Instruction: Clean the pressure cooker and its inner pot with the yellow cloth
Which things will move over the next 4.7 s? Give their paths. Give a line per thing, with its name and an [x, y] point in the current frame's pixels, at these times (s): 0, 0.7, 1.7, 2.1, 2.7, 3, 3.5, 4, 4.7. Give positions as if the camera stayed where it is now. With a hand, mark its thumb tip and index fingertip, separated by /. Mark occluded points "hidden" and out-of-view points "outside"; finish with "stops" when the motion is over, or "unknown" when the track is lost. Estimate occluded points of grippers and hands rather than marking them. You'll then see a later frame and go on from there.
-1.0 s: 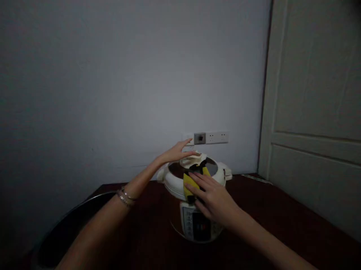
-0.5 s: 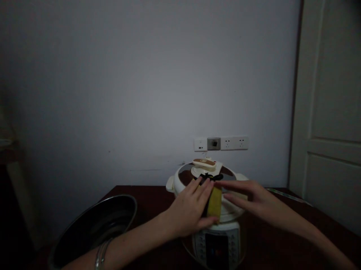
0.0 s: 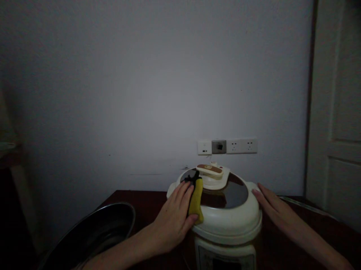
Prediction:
yellow and black cloth: [194, 197] [204, 163] [189, 168] [204, 163] [182, 175] [179, 180] [184, 182] [228, 208] [242, 200]
left hand: [195, 217]/[194, 189] [206, 165]/[209, 168] [193, 169]/[196, 170] [203, 166]/[207, 168] [185, 177]/[185, 170] [181, 188]/[179, 176] [187, 191]/[182, 178] [246, 233]/[238, 202] [183, 177]/[183, 173]
right hand: [254, 192]/[256, 184] [254, 193]/[254, 185] [254, 194]/[252, 184] [254, 192]/[254, 186] [254, 193]/[253, 185] [253, 192]/[252, 185] [253, 193]/[253, 185] [267, 202]/[255, 186] [240, 224]/[234, 192]

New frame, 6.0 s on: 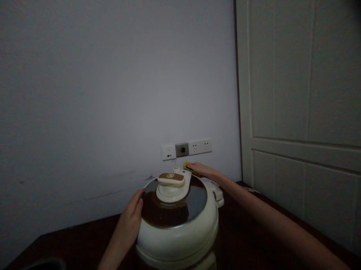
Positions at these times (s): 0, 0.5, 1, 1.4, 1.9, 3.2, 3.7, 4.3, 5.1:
yellow and black cloth: [188, 166] [185, 166] [181, 165] [185, 168] [189, 188] [187, 197] [146, 193] [183, 205] [156, 154]
left hand: [142, 196]/[144, 189] [142, 197]/[144, 189] [141, 197]/[144, 189] [142, 197]/[144, 189] [141, 196]/[145, 189] [141, 198]/[146, 190] [143, 202]/[151, 191] [142, 198]/[146, 190] [148, 159]/[149, 157]
right hand: [185, 165]/[186, 174] [183, 167]/[188, 174] [180, 166]/[183, 173] [182, 173]/[184, 180] [186, 199]/[180, 196] [184, 219]/[176, 200] [139, 209]/[147, 207] [186, 220]/[183, 219] [215, 194]/[207, 171]

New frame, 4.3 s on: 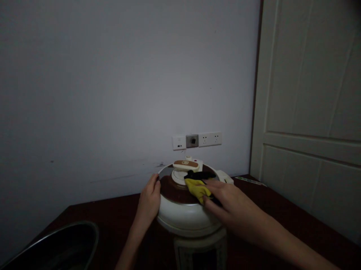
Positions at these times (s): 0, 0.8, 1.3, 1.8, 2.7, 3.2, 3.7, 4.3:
yellow and black cloth: [199, 186] [176, 140] [195, 153] [195, 154] [174, 160] [170, 161] [175, 190] [188, 157]
left hand: [159, 180]/[161, 174] [169, 144]/[168, 143] [193, 156]/[195, 160] [197, 153]/[196, 157] [176, 164]/[176, 171] [174, 168]/[175, 172] [172, 202]/[174, 202] [193, 150]/[191, 160]
right hand: [203, 198]/[199, 198] [233, 178]/[224, 158] [216, 186]/[215, 172] [216, 186]/[213, 173] stops

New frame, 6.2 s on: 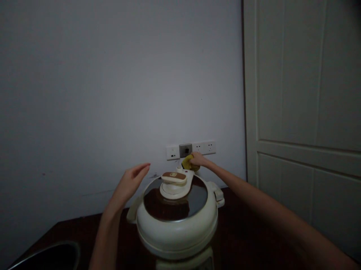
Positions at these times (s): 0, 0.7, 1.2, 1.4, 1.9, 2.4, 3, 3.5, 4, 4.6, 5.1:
yellow and black cloth: [190, 162] [193, 184] [185, 202] [172, 196] [153, 143] [173, 166] [159, 183] [165, 201] [153, 158] [168, 168] [171, 177]
left hand: [150, 166]/[152, 165] [148, 183]/[153, 185] [143, 185]/[144, 176] [164, 203]/[165, 179] [151, 148]/[150, 144] [172, 176]/[175, 175] [158, 194]/[168, 185] [153, 233]/[175, 206] [150, 169]/[156, 155] [187, 173]/[187, 174] [185, 162]/[184, 171]
right hand: [190, 163]/[188, 162] [193, 195]/[180, 188] [185, 215]/[175, 209] [172, 200]/[168, 193] [216, 181]/[211, 168] [211, 206]/[209, 188] stops

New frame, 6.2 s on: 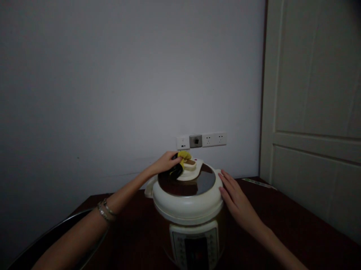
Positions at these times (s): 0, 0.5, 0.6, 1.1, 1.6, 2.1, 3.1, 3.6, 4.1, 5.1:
yellow and black cloth: [180, 162] [191, 151] [206, 149] [233, 160] [233, 190] [197, 206] [161, 195] [194, 143] [181, 158] [156, 191]
left hand: [182, 158]/[185, 159] [195, 140]/[192, 145] [209, 139]/[211, 140] [159, 172]/[162, 168] [148, 172]/[154, 170] [144, 173]/[156, 173] [152, 181]/[154, 184] [151, 179]/[154, 185] [151, 176]/[156, 186] [142, 177]/[148, 180]
right hand: [220, 190]/[217, 175] [216, 161]/[215, 140] [209, 156]/[209, 130] [237, 161]/[233, 158] [244, 201]/[227, 189] [192, 227]/[183, 204] [153, 207]/[150, 199] [194, 142]/[192, 142] [171, 146]/[177, 152] [155, 202]/[153, 199]

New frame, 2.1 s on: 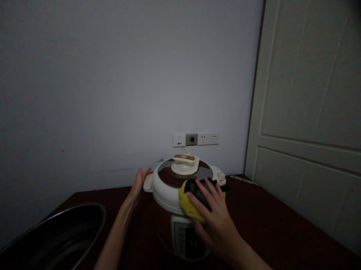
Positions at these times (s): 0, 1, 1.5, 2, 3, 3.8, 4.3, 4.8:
yellow and black cloth: [199, 197] [162, 188] [192, 140] [178, 154] [156, 184] [213, 167] [183, 152] [201, 157]
left hand: [141, 168]/[153, 169] [149, 175]/[152, 179] [149, 174]/[151, 180] [148, 171]/[153, 181] [139, 172]/[144, 175] [148, 175]/[150, 176] stops
right hand: [193, 216]/[186, 195] [155, 200]/[151, 193] [193, 139]/[191, 139] [169, 142]/[175, 148] [157, 194]/[154, 192] [222, 171]/[209, 160] [186, 153]/[186, 157] [200, 157]/[205, 164]

